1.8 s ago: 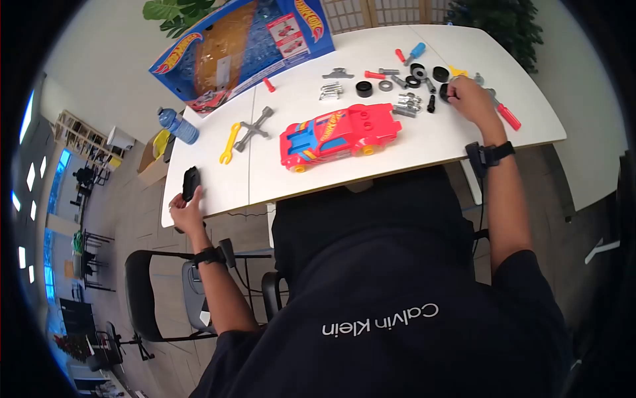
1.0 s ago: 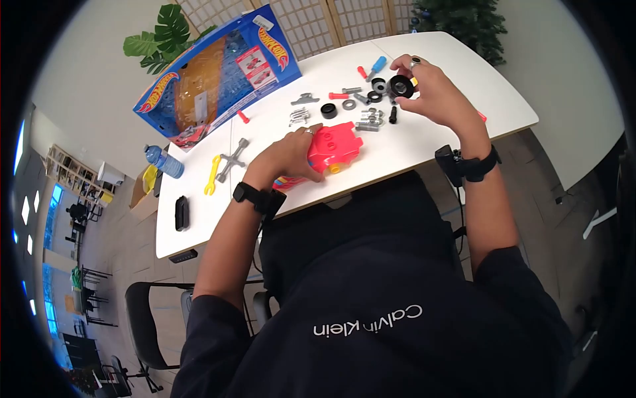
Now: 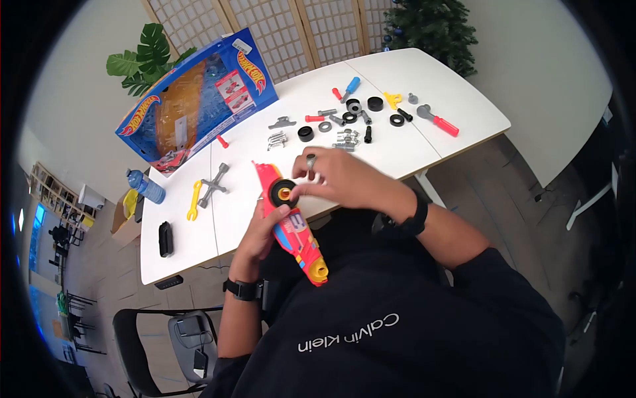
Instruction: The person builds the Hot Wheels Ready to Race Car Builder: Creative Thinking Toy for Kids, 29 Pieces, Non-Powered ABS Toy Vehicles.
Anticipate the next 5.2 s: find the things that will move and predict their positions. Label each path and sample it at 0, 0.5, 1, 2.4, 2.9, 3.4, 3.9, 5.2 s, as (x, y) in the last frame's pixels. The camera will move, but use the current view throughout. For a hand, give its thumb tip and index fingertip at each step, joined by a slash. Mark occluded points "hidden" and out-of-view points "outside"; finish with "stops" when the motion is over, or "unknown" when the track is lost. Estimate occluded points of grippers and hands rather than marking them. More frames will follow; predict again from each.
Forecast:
red and yellow toy car body: (293, 225) (294, 225) (303, 221) (297, 225) (298, 224) (302, 220) stops
black wheel rim ring: (396, 120) (396, 121) (349, 118) (273, 202) (281, 196) stops
black toy bolt: (368, 134) (368, 134) (368, 134) (368, 134) (372, 133) (293, 176) (285, 191) (285, 193)
left hand: (286, 202)/(283, 184) (270, 201)/(280, 188) (285, 199)/(282, 189) (276, 198)/(283, 188) (272, 195)/(284, 192) (276, 193)/(281, 190) stops
right hand: (292, 192)/(302, 177) (403, 127)/(402, 120) (357, 129)/(359, 120) (288, 196)/(287, 178) (371, 144)/(369, 135) (307, 179)/(297, 170) (291, 195)/(283, 189) (290, 196)/(287, 185)

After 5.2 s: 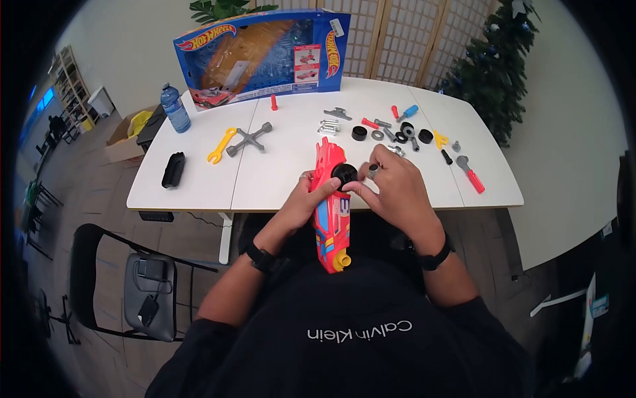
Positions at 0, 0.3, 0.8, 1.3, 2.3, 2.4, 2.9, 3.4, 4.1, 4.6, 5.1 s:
red and yellow toy car body: (333, 208) (332, 208) (332, 209) (332, 208) (330, 210) (330, 211) (332, 211) (308, 196) (300, 190) (316, 207) (316, 215)
black toy tire: (344, 177) (344, 176) (343, 178) (343, 178) (339, 179) (341, 181) (338, 179) (276, 159) hidden hidden hidden
black wheel rim ring: (346, 176) (346, 176) (345, 178) (345, 178) (341, 179) (343, 181) (340, 180) (269, 159) hidden hidden hidden
black toy bolt: (349, 176) (347, 177) (350, 178) (351, 180) (353, 180) (353, 182) (359, 181) (273, 155) hidden hidden hidden
black toy tire: (425, 136) (425, 136) (425, 136) (425, 136) (425, 136) (425, 136) (425, 136) (425, 136) (426, 136) (378, 126) (313, 181)
left hand: (335, 176)/(326, 173) (335, 176)/(324, 172) (335, 178)/(325, 173) (336, 178)/(324, 173) (345, 195)/(323, 173) (345, 195)/(323, 173) (344, 197)/(334, 176) (277, 175)/(312, 134) (258, 150)/(294, 149) (289, 164)/(297, 146) (291, 191)/(296, 154)
right hand: (355, 181)/(356, 170) (354, 183)/(364, 177) (353, 180)/(356, 170) (357, 183)/(349, 174) (351, 185)/(352, 176) (351, 186)/(351, 178) (347, 189)/(354, 188) (329, 194)/(314, 194) (430, 133)/(429, 118) (378, 141)/(384, 112) (318, 207)/(334, 186)

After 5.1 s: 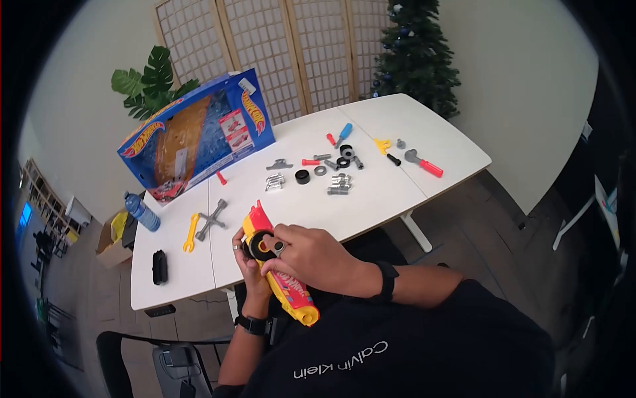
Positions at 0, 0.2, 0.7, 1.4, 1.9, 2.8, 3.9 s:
black toy tire: (261, 246) (263, 243) (270, 241) (276, 235) (274, 238) (279, 240) (261, 239)
black wheel rim ring: (343, 162) (343, 162) (342, 160) (310, 171) (276, 237) (284, 238) (261, 238)
left hand: (248, 261)/(246, 224) (253, 255)/(248, 224) (261, 251)/(252, 224) (267, 244)/(253, 223) (270, 243)/(252, 224) (285, 250)/(238, 228) (248, 251)/(256, 226)
right hand: (270, 268)/(277, 245) (302, 206)/(307, 197) (350, 167)/(338, 157) (315, 182)/(305, 161) (281, 246)/(291, 233) (282, 230)/(294, 240) (401, 157)/(401, 152)

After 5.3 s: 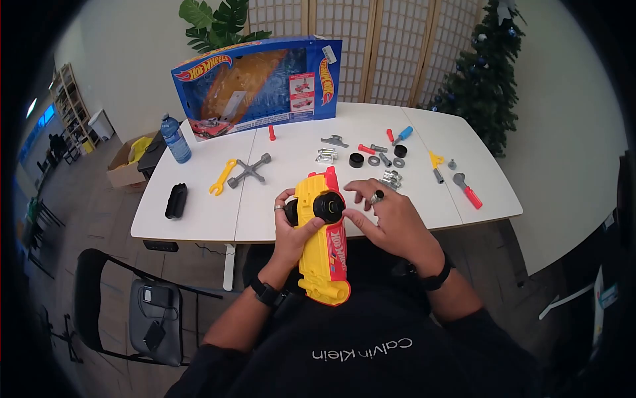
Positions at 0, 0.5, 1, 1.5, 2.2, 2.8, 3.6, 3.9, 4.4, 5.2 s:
red and yellow toy car body: (323, 239) (325, 241) (325, 239) (324, 240) (321, 242) (329, 243) (298, 203) (289, 196) (298, 178) (315, 200)
black toy tire: (292, 212) (296, 213) (295, 212) (295, 213) (295, 211) (284, 199) (272, 186) (259, 189) (264, 192) hidden
black toy tire: (327, 207) (331, 210) (330, 210) (328, 211) (321, 209) (328, 220) (284, 159) (274, 158) (257, 160) (279, 191)
black wheel rim ring: (331, 207) (335, 210) (335, 209) (333, 212) (323, 208) (328, 220) (283, 157) (275, 157) (257, 159) (279, 191)
black toy bolt: (334, 207) (342, 211) (342, 210) (335, 210) (328, 209) (329, 220) (283, 155) (275, 156) (257, 157) (281, 191)
black toy tire: (356, 160) (356, 160) (356, 160) (356, 160) (356, 160) (354, 161) (340, 190) (313, 226) (340, 187) (351, 200)
left hand: (322, 216)/(297, 188) (325, 218)/(300, 189) (326, 217)/(300, 188) (327, 220)/(297, 187) (316, 218)/(299, 188) (309, 244)/(342, 207) (270, 190)/(305, 184) (262, 189)/(294, 181) (277, 187)/(304, 180) (354, 224)/(341, 179)
right hand: (345, 213)/(357, 202) (343, 217)/(350, 201) (355, 215)/(342, 198) (351, 221)/(346, 194) (344, 216)/(352, 191) (360, 159)/(351, 155) (335, 208)/(350, 187) (312, 239)/(314, 205) (334, 203)/(347, 175) (346, 217)/(352, 194)

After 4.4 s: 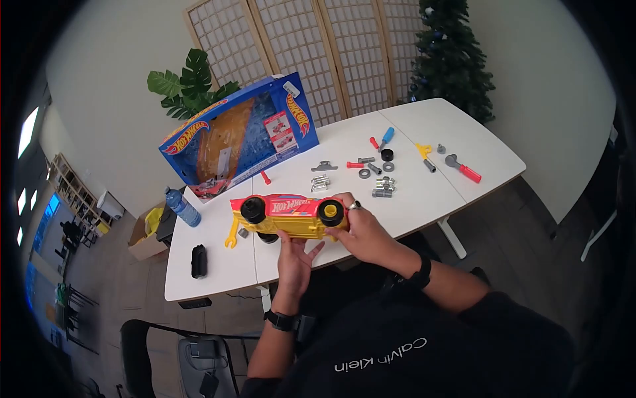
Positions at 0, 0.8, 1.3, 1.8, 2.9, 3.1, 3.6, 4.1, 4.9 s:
red and yellow toy car body: (291, 216) (313, 230) (313, 227) stops
black toy tire: (267, 236) hidden hidden (287, 247) (288, 248) (290, 249) (286, 245) stops
black toy tire: (253, 210) (278, 232) (280, 225) stops
black wheel rim ring: (252, 209) (278, 232) (280, 224) stops
black toy bolt: (251, 208) (277, 232) (278, 223) stops
black toy tire: (331, 212) (346, 220) (347, 218) (346, 217) hidden hidden (339, 217) stops
gray wheel rim ring: (365, 173) (365, 173) (365, 173) (362, 179) hidden hidden (339, 215) stops
left hand: (277, 228)/(300, 214) (355, 240)/(330, 204) (353, 226)/(338, 203) (354, 224)/(337, 201) (350, 224)/(335, 202) (346, 219)/(336, 202) (349, 223)/(331, 201) stops
right hand: (328, 228)/(332, 200) (347, 236)/(346, 214) (375, 164)/(370, 156) (362, 180)/(358, 175) (350, 231)/(337, 211) (349, 249)/(339, 208) (355, 243)/(339, 213) (367, 219)/(352, 182) (430, 165)/(434, 161)

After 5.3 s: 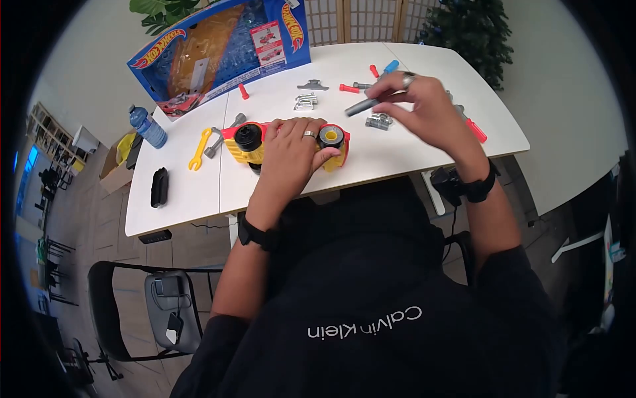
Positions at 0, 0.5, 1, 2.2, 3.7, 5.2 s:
black toy tire: (255, 167) (254, 168) (254, 169) (255, 165) hidden (323, 190)
black toy tire: (331, 136) (331, 138) (331, 138) (330, 138) hidden (224, 124)
gray toy bolt: (362, 106) (331, 132) (332, 134) (332, 134) hidden hidden
left hand: (340, 151)/(322, 121) (338, 150)/(319, 122) (337, 150)/(320, 122) (342, 151)/(324, 121) (327, 146)/(320, 127) (244, 104)/(223, 88)
right hand: (376, 106)/(372, 93) (344, 118)/(327, 121) (323, 137)/(335, 131) (341, 135)/(341, 123) (332, 139)/(332, 132) (396, 111)/(403, 113)

